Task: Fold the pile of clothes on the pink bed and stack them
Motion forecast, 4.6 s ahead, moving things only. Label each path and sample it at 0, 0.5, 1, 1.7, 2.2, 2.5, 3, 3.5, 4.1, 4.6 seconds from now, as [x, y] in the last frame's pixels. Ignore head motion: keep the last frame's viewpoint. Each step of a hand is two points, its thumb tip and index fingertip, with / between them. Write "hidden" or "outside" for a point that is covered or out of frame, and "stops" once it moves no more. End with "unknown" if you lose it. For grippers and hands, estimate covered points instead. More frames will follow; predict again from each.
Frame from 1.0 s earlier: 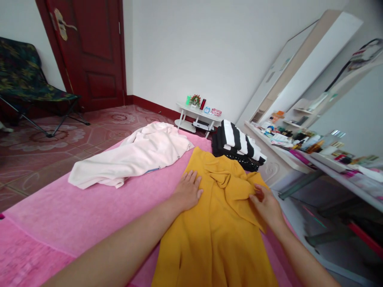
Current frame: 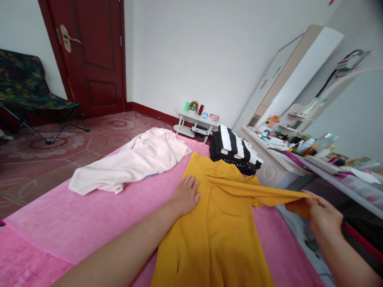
mustard yellow long-sleeved top: [212, 223] [215, 224] [206, 217] [213, 211] [211, 206] [229, 220] [211, 214] [209, 212] [215, 217] [214, 218]
left hand: [200, 194]/[199, 181] [209, 210]/[216, 206] [191, 180]/[187, 168] [242, 262]/[237, 257] [254, 262]/[243, 256] [228, 204]/[226, 210] [203, 169]/[202, 173] [188, 172]/[192, 166] [215, 194]/[214, 195] [218, 198]/[219, 201]
right hand: [306, 195]/[306, 188] [243, 158]/[240, 151] [233, 185]/[232, 181] [229, 171]/[229, 176] [226, 174]/[228, 177] [227, 176]/[225, 177] [226, 178]/[225, 181] [229, 185]/[226, 178] [227, 175]/[226, 177] [227, 174]/[224, 171]

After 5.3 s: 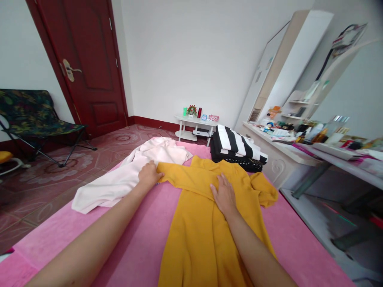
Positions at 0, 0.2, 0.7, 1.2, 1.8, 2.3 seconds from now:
left hand: [163, 173]/[155, 164] [162, 173]/[158, 173] [212, 147]/[209, 145] [210, 190]/[209, 189] [210, 193]/[212, 182] [210, 192]/[212, 182]
right hand: [213, 184]/[217, 176] [218, 184]/[220, 179] [238, 180]/[233, 176] [232, 184]/[230, 179] [219, 185]/[218, 183] unknown

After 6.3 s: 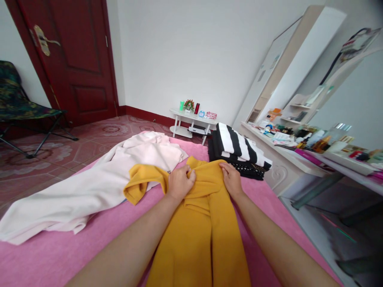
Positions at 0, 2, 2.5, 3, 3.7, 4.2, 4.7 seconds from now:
mustard yellow long-sleeved top: [199, 222] outside [199, 276] [201, 281] outside outside outside
left hand: [193, 171]/[190, 176] [218, 229]/[229, 226] [177, 213]/[173, 215] [178, 200]/[176, 200] [169, 196]/[168, 197] [180, 286]/outside [170, 251]/[174, 247]

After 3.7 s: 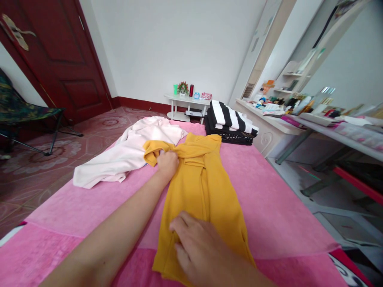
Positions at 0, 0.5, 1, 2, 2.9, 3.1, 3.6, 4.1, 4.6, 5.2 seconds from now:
mustard yellow long-sleeved top: [200, 198] [201, 205] [199, 198] [192, 189] [200, 196] [200, 193] [197, 187] [198, 185] [198, 186] [197, 191]
left hand: [177, 158]/[176, 160] [191, 195]/[185, 200] [183, 183]/[185, 182] [147, 124]/[147, 125] [200, 182]/[203, 169] [186, 157]/[193, 151] [193, 141]/[192, 132] [197, 152]/[196, 146] [194, 148]/[198, 146] [189, 157]/[189, 155]
right hand: [184, 244]/[175, 239] [232, 264]/[229, 267] unknown

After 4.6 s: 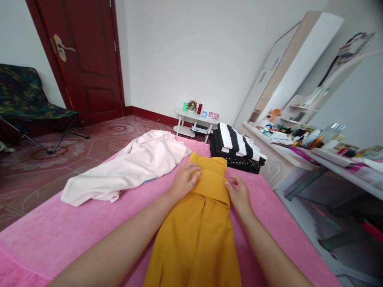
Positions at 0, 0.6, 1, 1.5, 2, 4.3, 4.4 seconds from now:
mustard yellow long-sleeved top: [197, 219] [196, 225] [198, 230] [207, 232] [197, 233] [230, 171] [216, 193]
left hand: [198, 173]/[202, 171] [191, 181]/[191, 179] [212, 178]/[217, 175] [234, 190]/[227, 189] [221, 195]/[227, 181] [202, 173]/[210, 166] [186, 200]/[199, 201]
right hand: [226, 182]/[227, 176] [223, 187]/[224, 181] [229, 220]/[231, 228] [231, 225]/[232, 231] [233, 228]/[233, 229] [252, 190]/[250, 176] [248, 224]/[237, 207]

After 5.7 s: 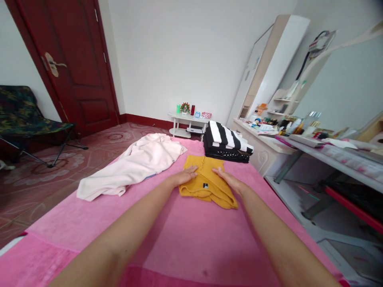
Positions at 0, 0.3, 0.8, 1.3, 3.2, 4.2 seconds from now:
mustard yellow long-sleeved top: [206, 182] [207, 183] [206, 184] [202, 183] [208, 174] [253, 180]
left hand: [198, 174]/[199, 167] [190, 183]/[190, 176] [190, 193]/[184, 190] [171, 181]/[175, 179] [202, 175]/[206, 183] [196, 171]/[199, 178]

